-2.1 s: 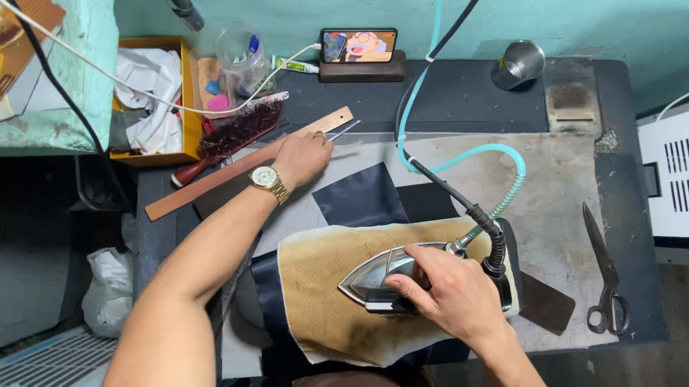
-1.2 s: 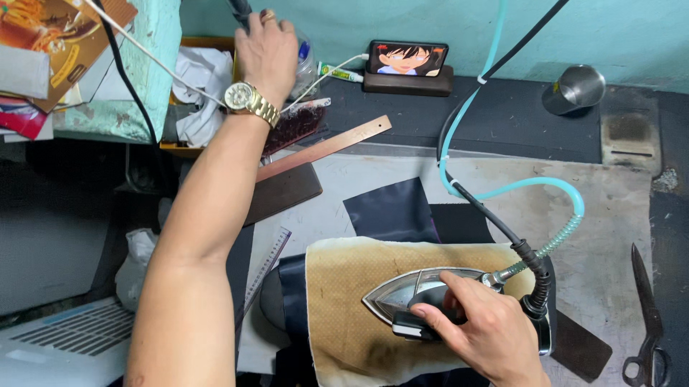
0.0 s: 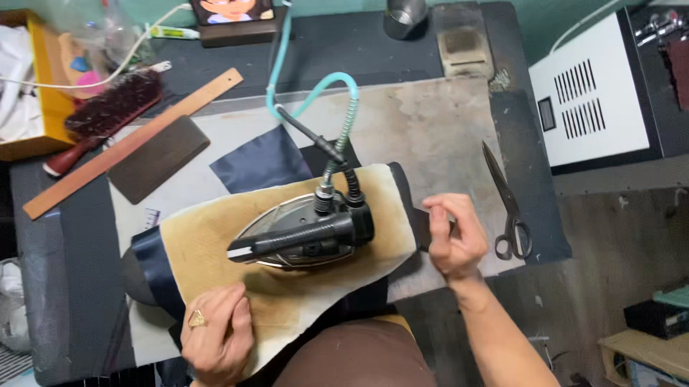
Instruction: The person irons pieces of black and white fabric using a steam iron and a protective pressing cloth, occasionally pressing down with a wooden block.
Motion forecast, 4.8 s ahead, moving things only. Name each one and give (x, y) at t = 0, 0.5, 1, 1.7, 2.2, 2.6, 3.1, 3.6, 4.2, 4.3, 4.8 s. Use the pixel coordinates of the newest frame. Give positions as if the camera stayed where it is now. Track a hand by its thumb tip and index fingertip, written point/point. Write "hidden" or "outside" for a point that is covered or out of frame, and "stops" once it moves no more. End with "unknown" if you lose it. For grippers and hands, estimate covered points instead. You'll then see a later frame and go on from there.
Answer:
steam iron with black handle: (304, 233) (304, 233) (304, 233) (336, 230) (293, 244) (339, 224) (323, 240) (330, 224) (322, 250) (307, 252) (344, 216)
dark wooden pressing block: (428, 229) (496, 242) (284, 345) (171, 265) (173, 258) (230, 272) (184, 253) stops
left hand: (243, 293)/(244, 286) (461, 309)/(469, 302) (310, 363)/(263, 337) (202, 278)/(177, 256) (204, 276)/(176, 253) (240, 295)/(232, 260) (198, 279)/(181, 246) stops
right hand: (428, 210)/(421, 205) (487, 274)/(506, 250) (340, 324)/(334, 292) (308, 239)/(331, 219) (246, 260)/(278, 235) (299, 229)/(331, 212) (283, 267)/(315, 239) (287, 226)/(327, 208) (283, 283)/(315, 250) (265, 283)/(300, 251) (304, 217)/(342, 201)

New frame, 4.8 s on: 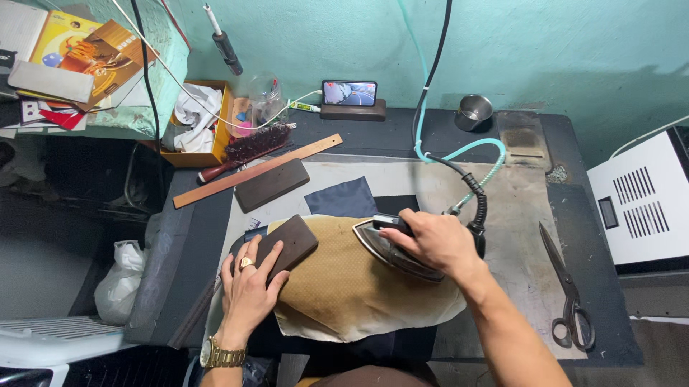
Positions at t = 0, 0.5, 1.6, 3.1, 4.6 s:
steam iron with black handle: (413, 245) (393, 256) (414, 255) stops
dark wooden pressing block: (283, 247) (282, 247) (297, 272) (287, 259) (275, 247)
left hand: (285, 273)/(281, 243) (286, 272)/(281, 243) (290, 295)/(296, 266) (297, 284)/(282, 261) (287, 272)/(270, 249)
right hand: (384, 235)/(415, 231) (361, 261)/(392, 252) (384, 249)/(417, 245) (384, 267)/(395, 250) (392, 251)/(407, 236)

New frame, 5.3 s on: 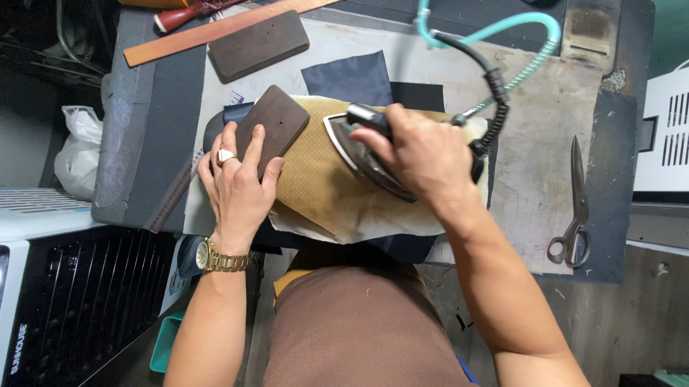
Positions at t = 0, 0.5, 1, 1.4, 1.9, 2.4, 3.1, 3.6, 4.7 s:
steam iron with black handle: (390, 153) (451, 158) (375, 170) (409, 159) (429, 157) (376, 156) (438, 155) (535, 145) (522, 162)
dark wooden pressing block: (269, 127) (270, 126) (270, 126) (270, 125) (270, 126) (268, 126) (326, 150) (402, 147) (178, 160)
left hand: (283, 160)/(262, 130) (283, 158)/(262, 130) (282, 159)/(261, 131) (282, 158)/(262, 130) (282, 158)/(261, 130) (282, 159)/(261, 131) (327, 182)/(325, 145) (400, 176)/(406, 141) (202, 172)/(176, 156)
right hand: (359, 139)/(393, 130) (432, 147)/(452, 133) (338, 173)/(360, 146) (382, 151)/(408, 132) (400, 143)/(422, 124) (337, 156)/(362, 136) (425, 136)/(460, 131) (549, 111)/(560, 126) (489, 229)/(482, 232)

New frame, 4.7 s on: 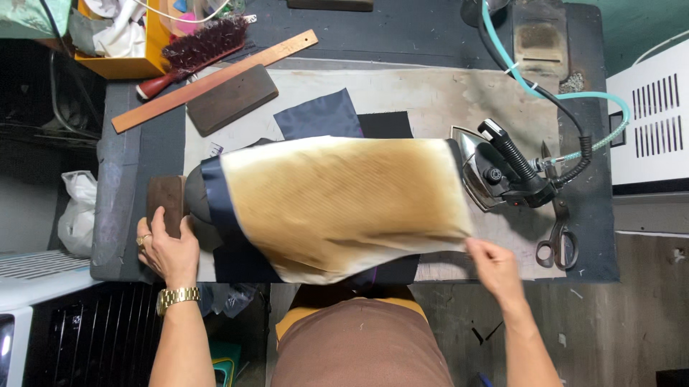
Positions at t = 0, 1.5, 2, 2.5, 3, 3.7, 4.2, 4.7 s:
tan scorched pressing cloth: (344, 204) (185, 144) (194, 124) stops
black jacket panel with navy lining and label: (326, 121) (326, 121) (330, 217) outside outside outside outside outside
left hand: (189, 220)/(163, 209) (205, 130)/(178, 82) (399, 203)/(433, 219) outside outside outside outside outside
right hand: (473, 243)/(467, 246) (448, 236)/(447, 243) (385, 271)/(391, 286) outside outside outside outside outside

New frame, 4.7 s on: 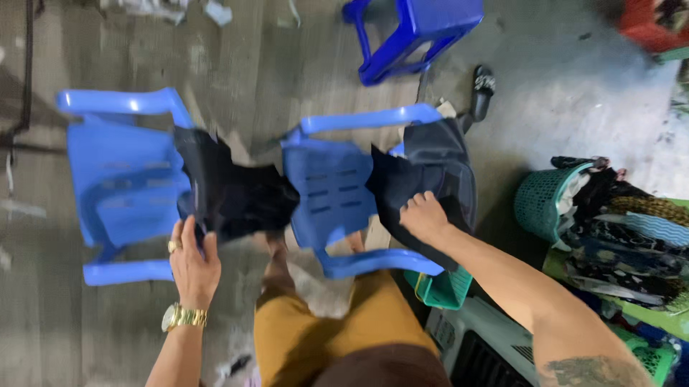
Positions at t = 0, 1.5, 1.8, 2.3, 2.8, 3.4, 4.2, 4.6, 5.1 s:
black jacket panel with navy lining and label: (231, 196) (248, 247) (248, 247) hidden hidden hidden hidden hidden hidden
black jacket panel with navy lining and purple piping: (425, 188) (463, 368) outside outside outside outside outside outside outside
left hand: (212, 231)/(194, 213) (430, 357)/(432, 359) outside outside outside outside outside outside outside
right hand: (400, 220)/(405, 209) outside/(382, 354) outside outside outside outside outside outside outside

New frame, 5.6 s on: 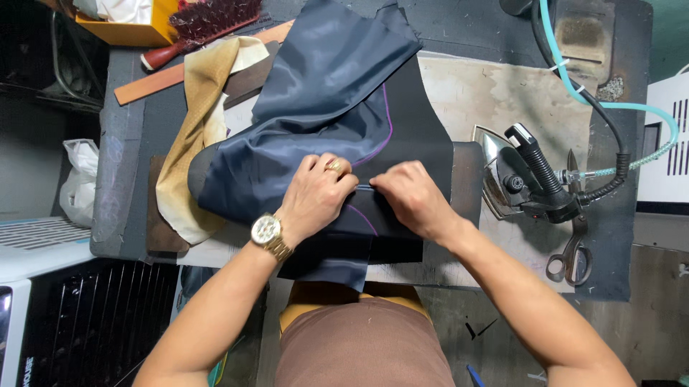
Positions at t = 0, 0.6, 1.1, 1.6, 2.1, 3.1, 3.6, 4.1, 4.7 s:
tan scorched pressing cloth: (198, 129) (198, 129) (197, 115) (241, 264) (331, 284) (366, 253) (334, 281) (346, 211) (357, 192)
left hand: (357, 183)/(348, 186) (318, 211)/(307, 170) (167, 167)/(164, 167) (280, 326)/(260, 322) (344, 305)/(326, 296) (313, 259)/(328, 253) (263, 271)/(305, 258) (257, 159)/(261, 160) (353, 190)/(362, 180)
right hand: (381, 186)/(373, 183) (393, 210)/(395, 192) (373, 197)/(375, 188) (315, 332)/(321, 273) (355, 298)/(353, 264) (368, 249)/(382, 233) (374, 311)/(395, 304) (451, 171)/(450, 157) (378, 198)/(377, 190)

